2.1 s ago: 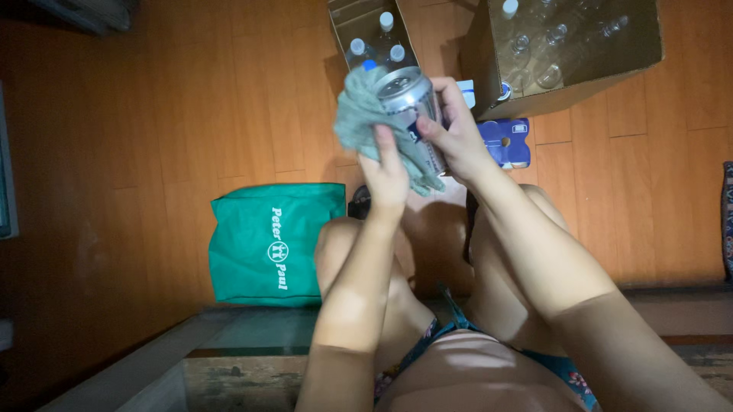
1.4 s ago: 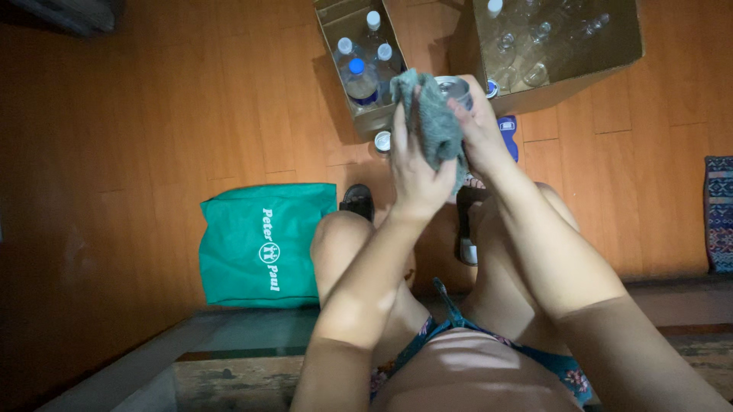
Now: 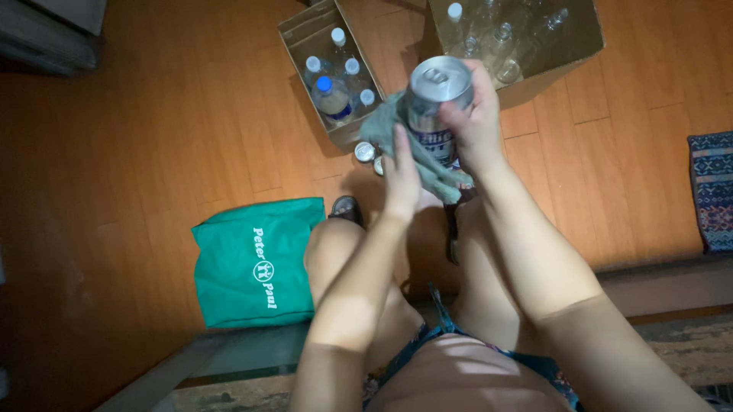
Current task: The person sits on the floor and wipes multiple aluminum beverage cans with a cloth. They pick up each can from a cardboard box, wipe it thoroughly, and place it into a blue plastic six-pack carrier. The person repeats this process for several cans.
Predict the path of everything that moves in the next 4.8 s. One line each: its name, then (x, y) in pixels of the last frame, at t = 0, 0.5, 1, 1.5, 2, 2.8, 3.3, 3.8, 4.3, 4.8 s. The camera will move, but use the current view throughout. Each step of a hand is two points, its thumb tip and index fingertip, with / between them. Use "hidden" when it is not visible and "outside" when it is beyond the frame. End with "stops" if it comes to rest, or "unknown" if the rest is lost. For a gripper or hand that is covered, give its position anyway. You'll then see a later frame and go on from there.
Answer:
gray-green cloth: (403, 140) (365, 123) (366, 137) (357, 140) (423, 134) (416, 129) (375, 127) (373, 144) (381, 175) (357, 143)
silver San Mig Light can: (438, 111) (409, 129) (395, 97) (394, 127) (433, 99) (453, 92) (420, 125) (398, 112) (380, 120) (379, 99)
left hand: (397, 129)/(403, 126) (364, 130)/(376, 114) (396, 136)/(391, 135) (388, 147)/(375, 125) (443, 156)/(397, 114) (444, 125)/(441, 121) (374, 130)/(390, 117) (389, 139)/(377, 121) (350, 135)/(384, 133) (385, 145)/(363, 128)
right hand: (443, 111)/(446, 71) (409, 125)/(407, 92) (413, 78)/(405, 67) (405, 129)/(391, 96) (458, 94)/(439, 75) (477, 75)/(466, 59) (444, 103)/(424, 91) (399, 118)/(404, 97) (363, 143)/(383, 91) (363, 112)/(386, 71)

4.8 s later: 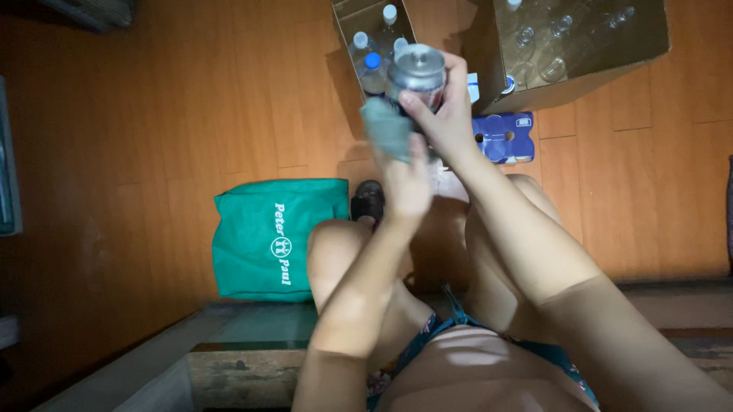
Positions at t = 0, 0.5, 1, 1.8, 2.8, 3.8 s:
gray-green cloth: (387, 128) (409, 145) (424, 107) (473, 117) (444, 119) (403, 121)
silver San Mig Light can: (418, 85) (444, 130) (464, 114) (489, 75) (459, 91) (416, 90)
left hand: (418, 133)/(395, 113) (399, 109)/(420, 103) (424, 106)/(431, 94) (501, 134)/(460, 98) (468, 128)/(416, 98) (431, 132)/(382, 100)
right hand: (401, 96)/(429, 56) (477, 99)/(449, 88) (467, 105)/(469, 89) (504, 71)/(500, 55) (462, 86)/(452, 85) (416, 92)/(424, 82)

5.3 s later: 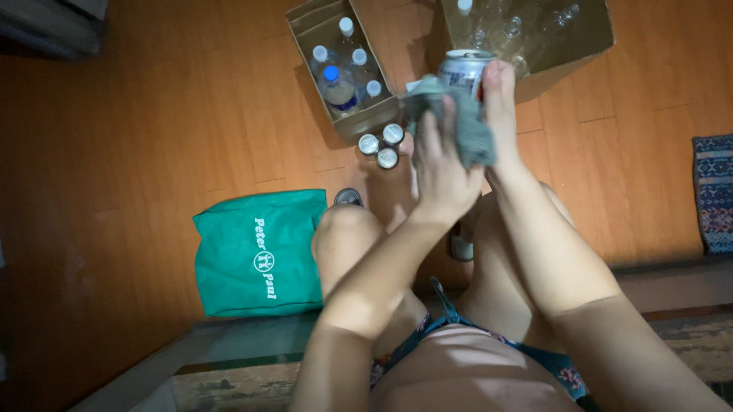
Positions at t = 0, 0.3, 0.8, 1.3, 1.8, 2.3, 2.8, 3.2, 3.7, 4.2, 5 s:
gray-green cloth: (456, 117) (426, 113) (446, 142) (429, 121) (398, 138) (360, 142) (365, 149) (353, 143) (397, 156) (392, 140) (397, 146)
silver San Mig Light can: (465, 76) (460, 105) (476, 101) (439, 81) (428, 101) (381, 118) (385, 112) (373, 114) (410, 108) (414, 119) (417, 116)
left hand: (481, 155)/(444, 103) (440, 107)/(434, 89) (443, 117)/(447, 107) (445, 137)/(409, 87) (402, 123)/(400, 107) (356, 130)/(344, 98) (377, 137)/(380, 137) (375, 145)/(332, 114) (397, 134)/(401, 125) (377, 116)/(381, 95) (373, 118)/(391, 98)
right hand: (496, 65)/(477, 68) (472, 89)/(464, 79) (529, 67)/(509, 51) (445, 96)/(437, 77) (461, 73)/(438, 53) (381, 114)/(375, 95) (403, 71)/(398, 84) (365, 126)/(364, 98) (433, 59)/(425, 55) (418, 110)/(417, 92) (419, 124)/(417, 91)

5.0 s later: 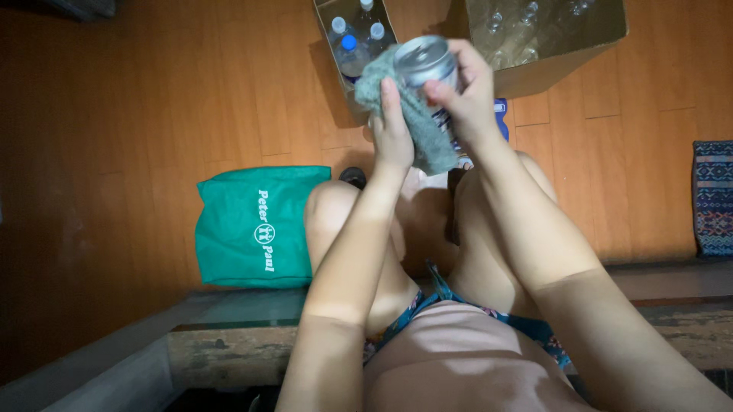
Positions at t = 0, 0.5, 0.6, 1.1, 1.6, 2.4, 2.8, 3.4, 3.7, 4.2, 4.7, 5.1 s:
gray-green cloth: (407, 114) (410, 105) (421, 99) (412, 117) (423, 90) (410, 111) (393, 94) (416, 142) (371, 82) (339, 92) (359, 98) (361, 93)
silver San Mig Light can: (429, 80) (434, 62) (437, 62) (417, 43) (425, 8) (402, 33) (392, 35) (405, 17) (443, 53) (414, 128) (412, 123) (410, 113)
left hand: (386, 82)/(405, 68) (427, 92)/(415, 81) (448, 106)/(405, 66) (396, 85)/(405, 75) (436, 91)/(402, 57) (400, 77)/(413, 82) (411, 91)/(379, 52) (390, 87)/(416, 85) (385, 89)/(371, 80) (346, 84)/(336, 72) (352, 85)/(350, 84) (350, 75)/(356, 76)
right hand: (431, 86)/(431, 57) (452, 41)/(435, 36) (457, 38)/(436, 37) (450, 59)/(423, 45) (435, 47)/(439, 36) (443, 32)/(428, 35) (406, 79)/(402, 63) (409, 83)/(447, 29) (441, 81)/(472, 43) (421, 151)/(418, 140) (413, 161)/(417, 140) (476, 110)/(480, 108)

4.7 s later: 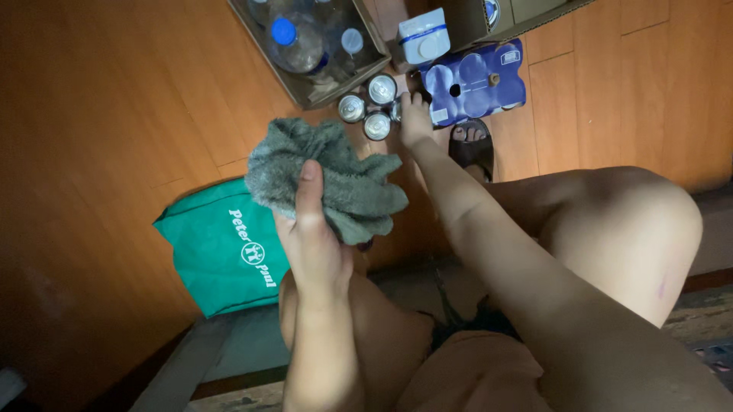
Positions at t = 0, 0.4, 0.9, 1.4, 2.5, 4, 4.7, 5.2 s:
gray-green cloth: (326, 177) (326, 170) (372, 148) (369, 143) (356, 152) (341, 126) (358, 171) (387, 199)
silver San Mig Light can: hidden hidden hidden hidden hidden (405, 112) (410, 150) (376, 103)
blue six-pack carrier: (474, 84) (474, 84) (474, 84) (455, 101) (449, 105) outside stops
left hand: (309, 169)/(305, 148) (301, 157)/(310, 135) (351, 134)/(351, 114) (349, 126)/(352, 113) (331, 138)/(343, 125) (367, 164)/(340, 113) (369, 191)/(366, 155) (431, 221)/(417, 208)
right hand: (404, 126)/(405, 98) (480, 48)/(485, 42) (491, 92)/(484, 89) (468, 103)/(464, 107) (491, 71)/(493, 73) (450, 66)/(385, 67) (451, 101)/(385, 77) (414, 85)/(358, 103)

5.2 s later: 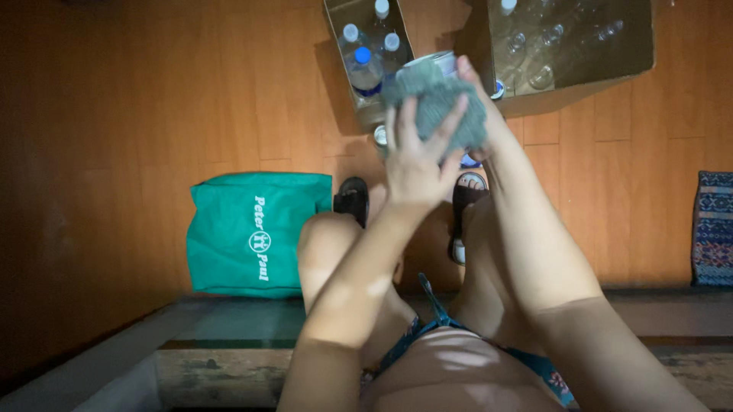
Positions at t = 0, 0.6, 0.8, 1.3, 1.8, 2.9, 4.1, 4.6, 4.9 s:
gray-green cloth: (435, 109) (467, 126) (431, 99) (427, 119) (425, 101) (437, 121) (413, 102) (420, 120) (426, 115)
silver San Mig Light can: (435, 71) (480, 71) (463, 120) (465, 90) (451, 114) (481, 92) (449, 107) (445, 89) (441, 86)
left hand: (454, 147)/(458, 101) (486, 164)/(490, 117) (457, 138)/(440, 91) (439, 130)/(434, 115) (445, 140)/(427, 92) (445, 135)/(442, 120) (426, 117)/(403, 86) (434, 137)/(417, 107) (448, 152)/(432, 103)
right hand: (464, 60)/(422, 73) (518, 50)/(471, 55) (478, 81)/(444, 76) (516, 55)/(479, 44) (453, 99)/(430, 72) (517, 59)/(492, 58) (464, 79)/(446, 63) (457, 73)/(452, 54) (452, 83)/(430, 69)

